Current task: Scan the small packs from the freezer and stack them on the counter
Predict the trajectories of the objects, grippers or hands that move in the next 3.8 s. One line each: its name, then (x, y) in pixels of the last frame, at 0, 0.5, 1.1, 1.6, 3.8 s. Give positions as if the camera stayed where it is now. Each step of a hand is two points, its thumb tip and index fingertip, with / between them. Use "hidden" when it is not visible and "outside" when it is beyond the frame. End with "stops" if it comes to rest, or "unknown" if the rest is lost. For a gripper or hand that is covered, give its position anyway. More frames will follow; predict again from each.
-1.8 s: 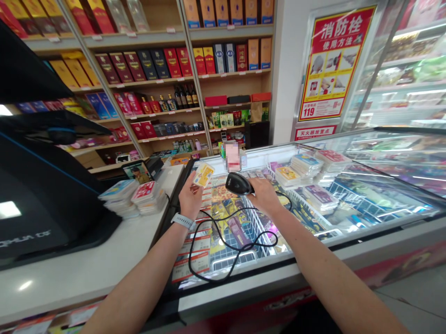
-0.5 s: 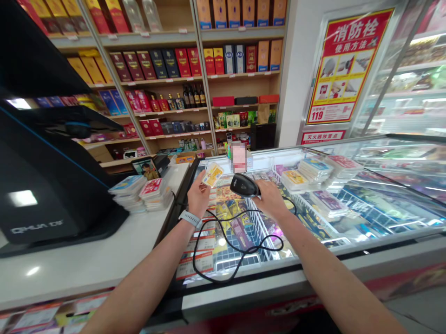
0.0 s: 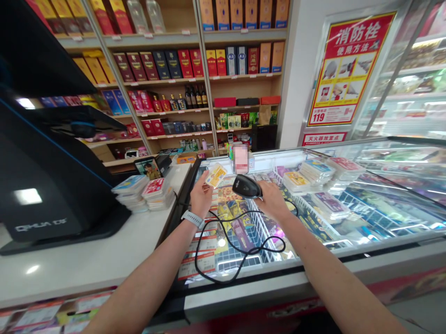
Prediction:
small pack with yellow label: (216, 175) (216, 176) (216, 178) (201, 173) (159, 183)
left hand: (213, 188)/(208, 172) (213, 188)/(208, 172) (213, 189)/(208, 173) (196, 183)/(189, 168) unknown

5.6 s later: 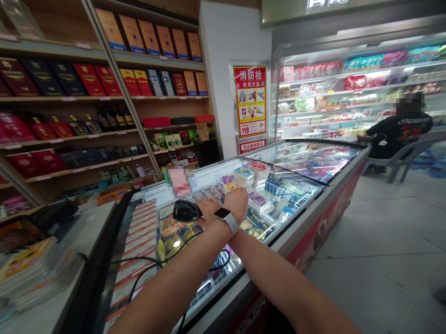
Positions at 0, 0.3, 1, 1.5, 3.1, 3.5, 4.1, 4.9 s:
black handheld barcode scanner: (186, 211) (187, 210) (187, 208) (188, 206) (191, 209) (200, 208) (205, 218) (203, 224)
small pack with yellow label: (232, 186) (233, 193) (235, 213) (195, 242) (173, 231) (172, 225) (169, 214) (165, 212)

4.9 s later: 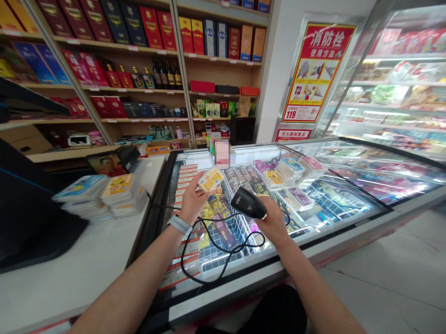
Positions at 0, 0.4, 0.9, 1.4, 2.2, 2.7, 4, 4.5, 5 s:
black handheld barcode scanner: (247, 203) (249, 201) (250, 200) (249, 200) (249, 197) (239, 193) (241, 195) stops
small pack with yellow label: (211, 180) (211, 178) (210, 178) (207, 177) (207, 176) (206, 175) (207, 176) (203, 176) (168, 172)
left hand: (213, 192)/(204, 172) (211, 191)/(204, 171) (208, 192)/(202, 172) (207, 189)/(200, 171) (208, 189)/(199, 170) (207, 188)/(198, 169) (208, 189)/(198, 170) (203, 188)/(196, 170) (162, 181)/(153, 162)
right hand: (256, 211)/(253, 201) (258, 210)/(255, 200) (260, 211)/(256, 200) (259, 211)/(255, 200) (258, 208)/(255, 198) (249, 203)/(245, 194) (251, 206)/(248, 197) stops

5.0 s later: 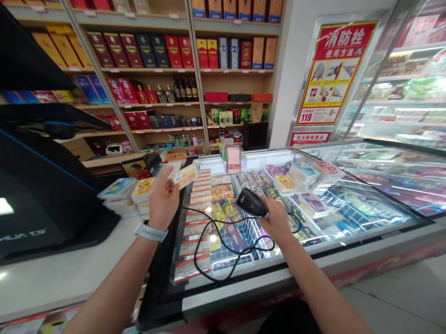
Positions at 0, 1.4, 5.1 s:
small pack with yellow label: (185, 176) (144, 182) (143, 184)
left hand: (179, 184)/(173, 168) (147, 195)/(150, 181) unknown

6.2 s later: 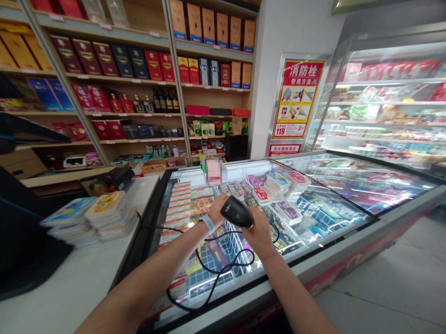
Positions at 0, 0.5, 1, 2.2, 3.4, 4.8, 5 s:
small pack with yellow label: hidden (219, 201) (209, 204) (208, 207) (207, 205) (197, 185) (196, 185)

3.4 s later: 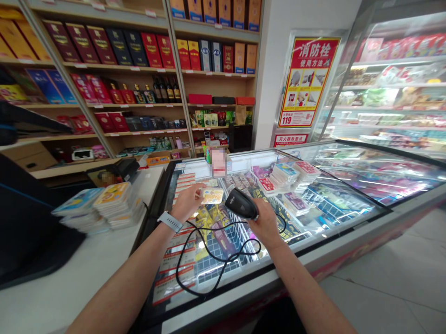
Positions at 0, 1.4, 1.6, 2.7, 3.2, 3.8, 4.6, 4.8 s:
small pack with yellow label: (212, 196) (201, 175) (201, 176) (200, 175) (201, 175) (201, 176) (171, 203) (125, 223)
left hand: (201, 199)/(206, 188) (196, 186)/(192, 173) (195, 186)/(191, 173) (195, 187)/(192, 174) (196, 186)/(192, 174) (196, 187)/(192, 174) (161, 213)/(159, 197) (107, 247)/(105, 223)

